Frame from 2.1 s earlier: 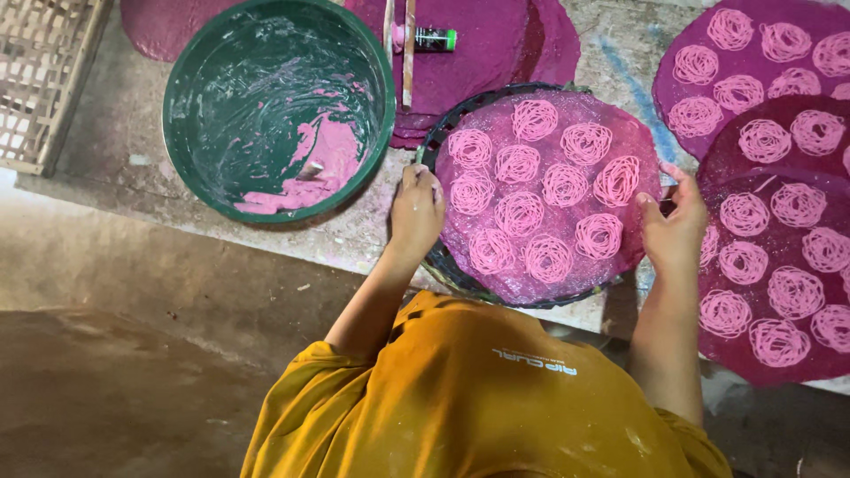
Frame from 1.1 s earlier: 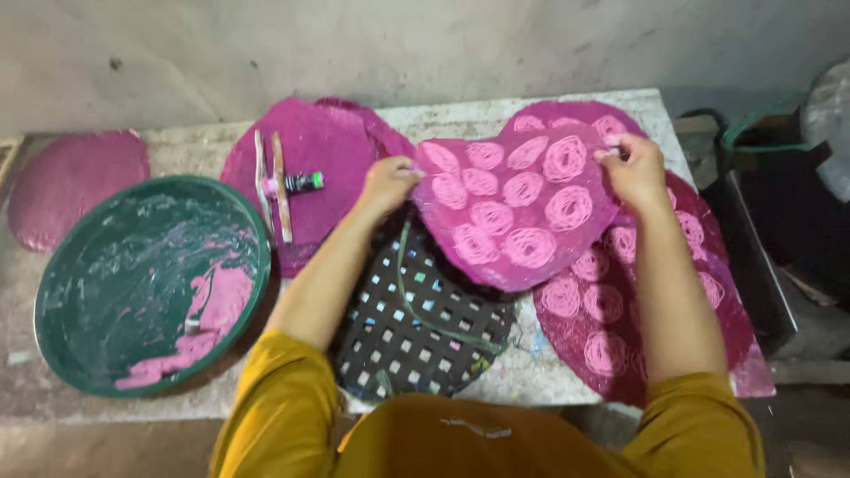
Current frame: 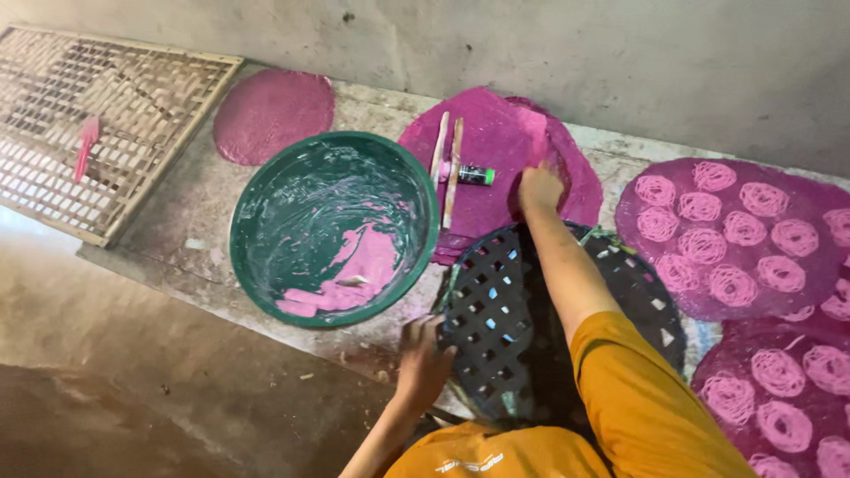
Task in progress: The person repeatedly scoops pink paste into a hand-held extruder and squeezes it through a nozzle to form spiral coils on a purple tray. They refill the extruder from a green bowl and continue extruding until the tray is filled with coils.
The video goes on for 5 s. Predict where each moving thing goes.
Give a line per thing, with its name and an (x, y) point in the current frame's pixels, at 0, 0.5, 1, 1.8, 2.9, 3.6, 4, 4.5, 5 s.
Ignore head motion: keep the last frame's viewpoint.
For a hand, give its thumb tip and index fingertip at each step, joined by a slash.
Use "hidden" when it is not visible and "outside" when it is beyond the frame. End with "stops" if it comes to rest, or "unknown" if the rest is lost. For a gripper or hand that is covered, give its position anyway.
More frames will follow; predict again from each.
purple mesh sheet: (491, 159) (534, 154) (563, 334) (553, 324) stops
wooden hand-held extruder: (454, 171) (454, 171) (454, 171) (463, 175) (493, 311) (507, 312) (510, 299) (534, 277) (358, 407)
left hand: (451, 349)/(437, 316) (460, 344)/(447, 301) (446, 315)/(453, 303) (472, 324)/(445, 281) (404, 242)/(423, 264) (415, 247)/(433, 266) (453, 264)/(489, 284) (455, 336)/(456, 294) (350, 392)/(374, 368)
right hand: (522, 166)/(527, 167) (593, 147)/(595, 155) (613, 411)/(610, 426) (445, 172)/(456, 180) (530, 339)/(545, 371) (540, 332)/(551, 344) (541, 324)/(553, 341) (552, 318)/(556, 318) (407, 417)/(426, 354)

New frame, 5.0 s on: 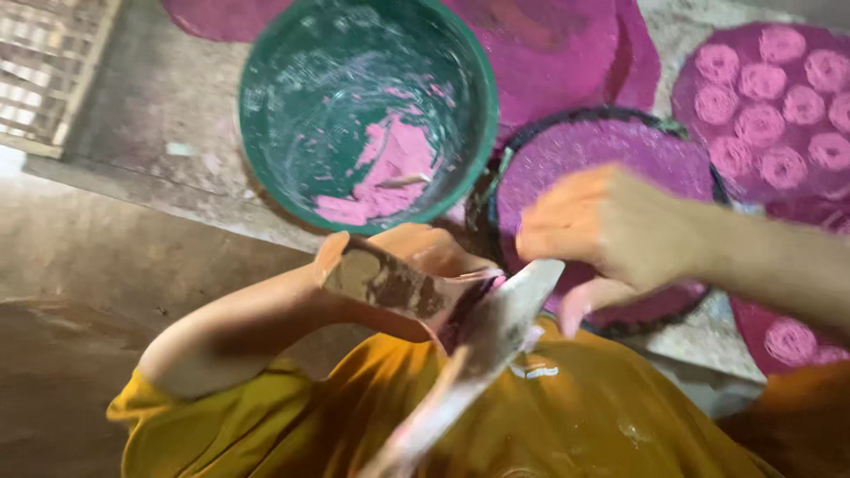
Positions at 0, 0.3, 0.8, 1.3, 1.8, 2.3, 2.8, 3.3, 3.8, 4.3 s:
wooden hand-held extruder: (471, 316) (406, 237) (318, 140) (329, 168) (318, 155) (380, 149) (346, 113) (344, 100) (386, 151) (380, 144)
metal spoon: (402, 181) (402, 181) (402, 181) (422, 185) (377, 212) (361, 141) (334, 111) (371, 154) (358, 165) (352, 155)
left hand: (471, 302)/(491, 276) (340, 230)/(339, 219) (327, 168)/(325, 153) (319, 158)/(285, 127) (311, 145)/(281, 119) (369, 163)/(358, 124) (335, 130)/(302, 88) (330, 122)/(288, 68) (370, 162)/(369, 119) (365, 148)/(355, 112)
right hand: (553, 323)/(556, 256) (527, 267)/(515, 238) (423, 121)/(406, 95) (459, 198)/(457, 190) (400, 222)/(392, 208) (408, 162)/(405, 148) (399, 151)/(377, 116) (402, 164)/(389, 135) (393, 171)/(386, 163) (389, 162)/(382, 152)

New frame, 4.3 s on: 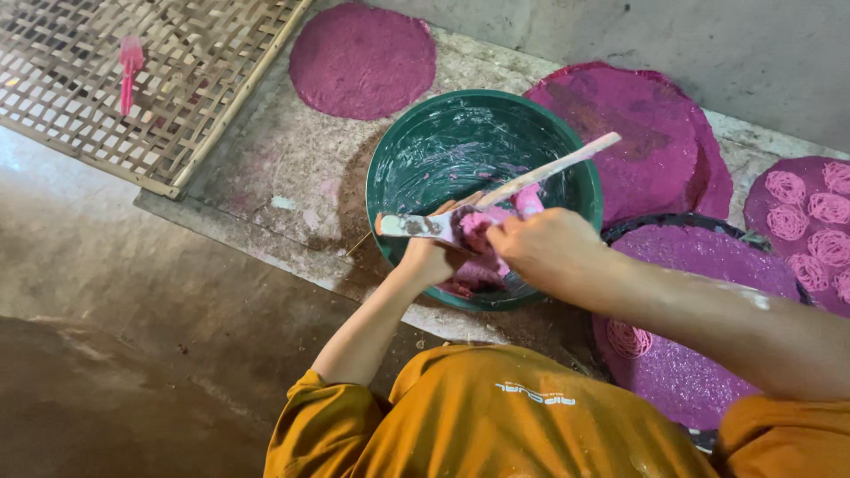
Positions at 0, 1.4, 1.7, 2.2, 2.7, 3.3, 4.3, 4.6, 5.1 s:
wooden hand-held extruder: (475, 222) (419, 187) (472, 223) (659, 358) (747, 376) outside (725, 340) (698, 303) (691, 291)
metal spoon: (491, 236) (522, 214) (525, 236) stops
green plastic bowl: (483, 199) (483, 199) (483, 199) (483, 199) (483, 199) (448, 183) (415, 181) stops
left hand: (479, 227)/(476, 194) (422, 227)/(431, 212) (465, 268)/(475, 251) (650, 378)/(647, 350) (707, 388)/(729, 349) (583, 205)/(583, 188) (647, 231)/(698, 220) (625, 210)/(652, 201) (624, 196)/(646, 198)
right hand: (518, 245)/(513, 235) (556, 233)/(542, 213) (568, 241)/(561, 186) (735, 419)/(756, 378) outside/(727, 411) outside (791, 376)/(702, 377) (753, 341)/(706, 360) (737, 332)/(707, 370)

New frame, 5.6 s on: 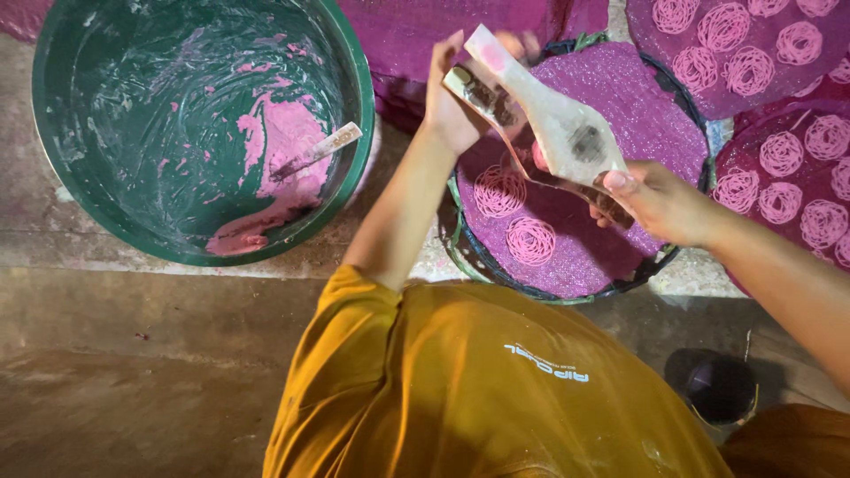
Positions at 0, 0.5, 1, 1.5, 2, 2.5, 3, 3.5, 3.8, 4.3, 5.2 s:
wooden hand-held extruder: (560, 143) (587, 141) (573, 105) (556, 90) (568, 78) (598, 57) (619, 79) (614, 50) (610, 61) (645, 39) (673, 67)
left hand: (464, 42)/(513, 57) (483, 162)/(479, 118) outside/(488, 2) outside outside (495, 106)/(503, 62) outside outside outside (571, 4)/(588, 46) outside
right hand: (611, 174)/(593, 204) (634, 179)/(596, 193) (619, 128)/(603, 174) (604, 117)/(600, 164) (611, 102)/(605, 138) (629, 89)/(613, 125) (659, 98)/(638, 157) (651, 78)/(647, 121) (653, 83)/(646, 127) (680, 70)/(668, 113) (714, 97)/(695, 133)

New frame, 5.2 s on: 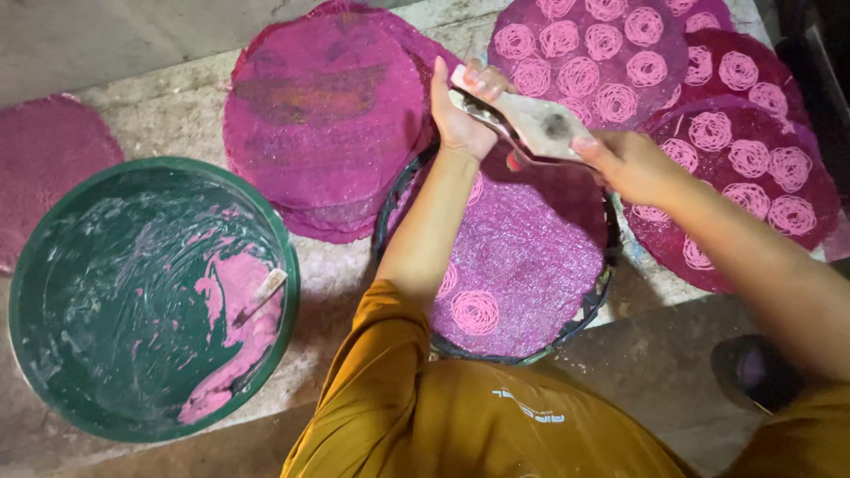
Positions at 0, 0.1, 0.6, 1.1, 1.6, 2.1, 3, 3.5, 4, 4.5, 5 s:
wooden hand-held extruder: (534, 130) (523, 128) (526, 130) (558, 118) (601, 101) (632, 127) (226, 394) (130, 352) (139, 369) (133, 377) (131, 359)
metal spoon: (259, 297) (259, 297) (259, 297) (259, 297) (259, 297) (259, 297) (259, 297) (224, 317) (247, 251) (289, 297) (201, 311)
left hand: (433, 55)/(464, 84) (431, 56)/(459, 85) (434, 57)/(460, 83) (490, 75)/(532, 110) (501, 122)/(503, 96) (517, 168)/(520, 125) (181, 409)/(206, 383) (154, 368)/(138, 359) (161, 362)/(120, 350) (149, 369)/(106, 353) (139, 366)/(106, 344)
right hand: (578, 142)/(585, 170) (564, 145)/(569, 161) (569, 143)/(575, 164) (602, 133)/(602, 158) (640, 130)/(622, 160) (655, 200)/(634, 187) (295, 363)/(294, 349) (260, 296)/(224, 272) (286, 246)/(281, 240) (310, 300)/(315, 293) (220, 307)/(223, 298)

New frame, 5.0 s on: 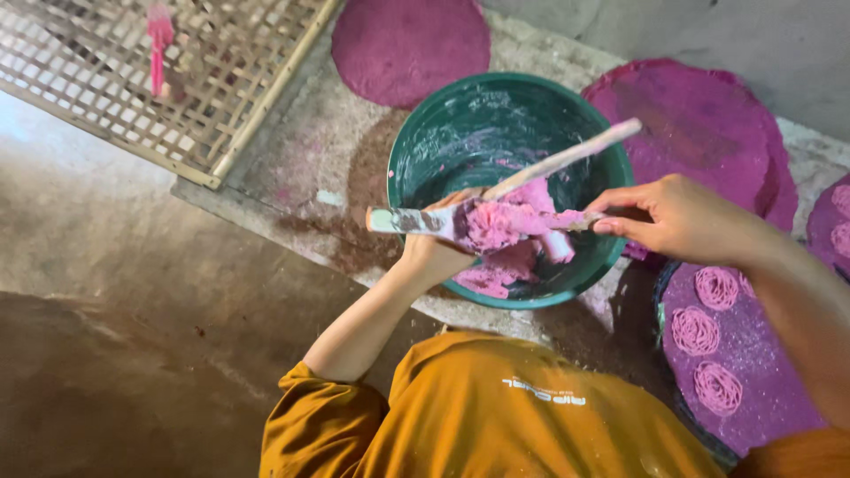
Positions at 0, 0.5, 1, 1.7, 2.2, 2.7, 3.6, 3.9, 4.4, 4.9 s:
wooden hand-held extruder: (489, 215) (457, 191) (479, 175) (502, 230) (500, 222) (460, 165) (739, 321) outside outside (847, 372)
metal spoon: (568, 220) (537, 199) (537, 180) (518, 243) (524, 236) (510, 236) (529, 238) stops
left hand: (486, 224)/(488, 192) (475, 218)/(466, 192) (480, 187)/(471, 154) (515, 249)/(506, 227) (495, 225)/(506, 194) (473, 187)/(452, 135) (645, 349)/(666, 326) (772, 401)/(782, 366) outside (784, 259)/(824, 262)
right hand: (601, 230)/(590, 224) (595, 233)/(587, 215) (560, 231)/(551, 207) (552, 258)/(547, 244) (546, 249)/(545, 242) (543, 259)/(529, 230) outside/(839, 255) outside outside outside/(816, 434)

